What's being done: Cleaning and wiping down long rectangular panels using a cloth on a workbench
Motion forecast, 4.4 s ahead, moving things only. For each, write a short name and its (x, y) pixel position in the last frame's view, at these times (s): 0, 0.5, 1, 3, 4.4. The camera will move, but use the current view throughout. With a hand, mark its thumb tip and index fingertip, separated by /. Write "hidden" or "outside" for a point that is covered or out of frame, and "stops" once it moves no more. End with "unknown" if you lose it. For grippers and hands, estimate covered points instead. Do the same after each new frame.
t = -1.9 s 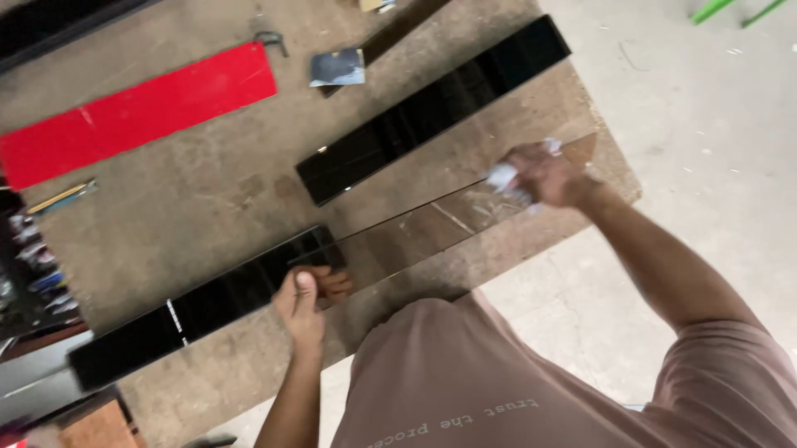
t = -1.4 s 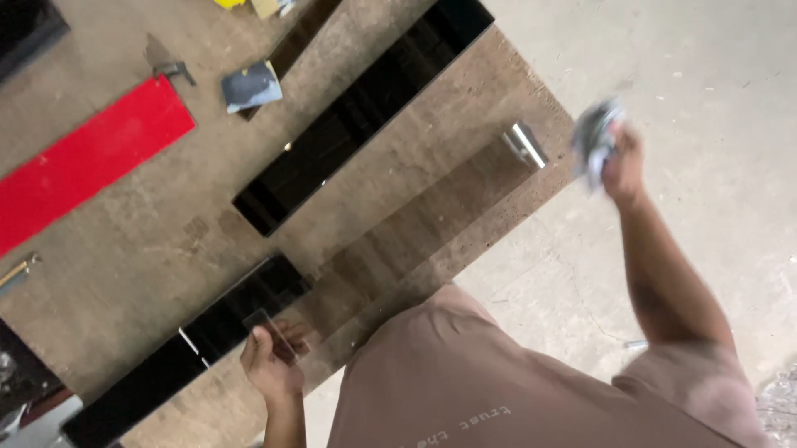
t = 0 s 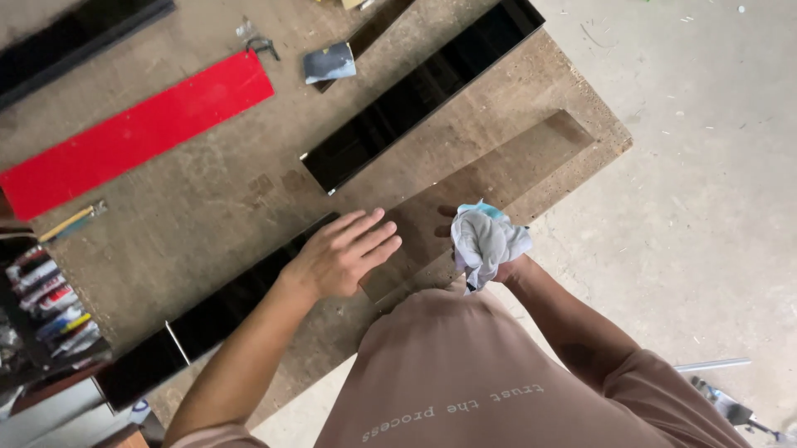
white wiping cloth: (486, 243) (563, 186) (419, 226) (469, 158) (456, 250)
long tinted glass panel: (463, 208) (470, 180) (463, 173) (439, 197) (443, 191)
left hand: (374, 256)/(404, 236) (373, 268)/(384, 252) (381, 274)/(373, 293) (348, 289)/(346, 272) (325, 273)/(354, 267)
right hand: (494, 213)/(522, 221) (554, 167)/(566, 154) (402, 253)/(408, 231) (455, 171)/(464, 139) (467, 255)/(450, 243)

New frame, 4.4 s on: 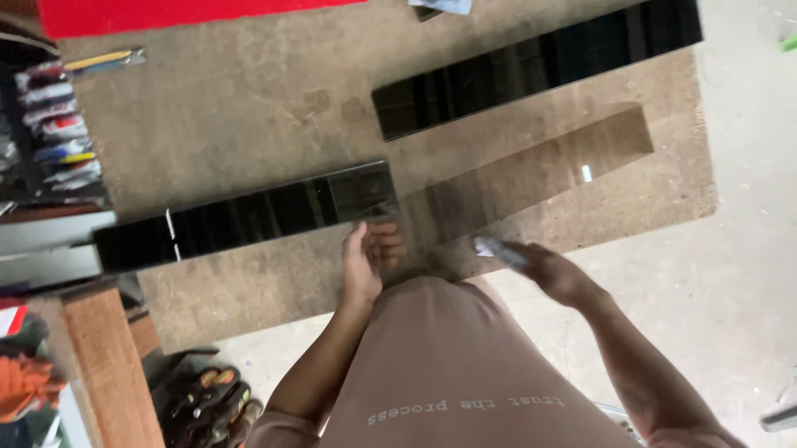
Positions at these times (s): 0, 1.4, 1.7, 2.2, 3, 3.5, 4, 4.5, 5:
white wiping cloth: (501, 253) (557, 228) stops
long tinted glass panel: (511, 187) (540, 64) (540, 65) (528, 66) stops
long tinted glass panel: (247, 217) (247, 217) (247, 217) (247, 217) (253, 214) (250, 214) (258, 204) (418, 211) (498, 205)
left hand: (361, 224)/(391, 228) (367, 95)/(380, 101) (373, 90)/(386, 96) (362, 85)/(355, 90) (248, 193)/(236, 182) (239, 176)/(236, 178) (233, 173)/(232, 174) (401, 180)/(384, 191) (381, 102)/(383, 76)
right hand: (514, 265)/(500, 244) (575, 72)/(575, 69) (575, 71)/(576, 67) (576, 129)/(558, 135) (362, 200)/(389, 161) (374, 194)/(392, 180) (384, 195)/(404, 180) (410, 256)/(413, 223) (538, 230)/(545, 208)

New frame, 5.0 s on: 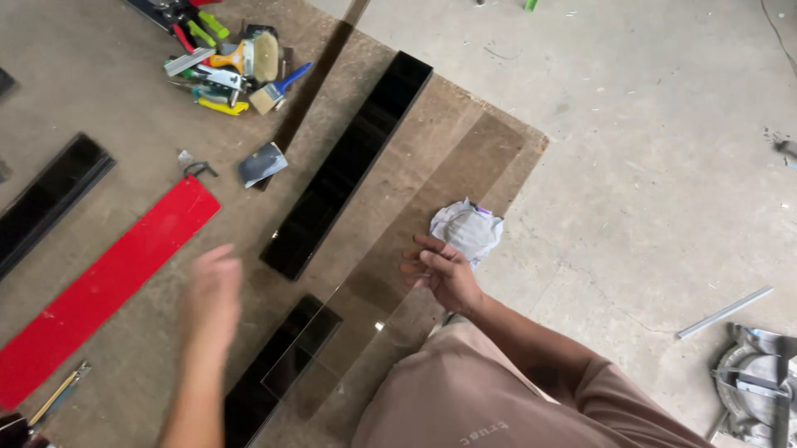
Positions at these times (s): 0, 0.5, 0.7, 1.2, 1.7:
long tinted glass panel: (398, 259) (409, 228) (407, 226) (399, 222) (396, 223)
left hand: (236, 271)/(232, 253) (230, 360)/(278, 330) (255, 355)/(301, 311) (302, 325)/(317, 304) (309, 316)/(320, 301)
right hand: (423, 256)/(416, 238) (443, 206)/(434, 194) (440, 205)/(431, 193) (431, 205)/(422, 194) (475, 252)/(492, 213)

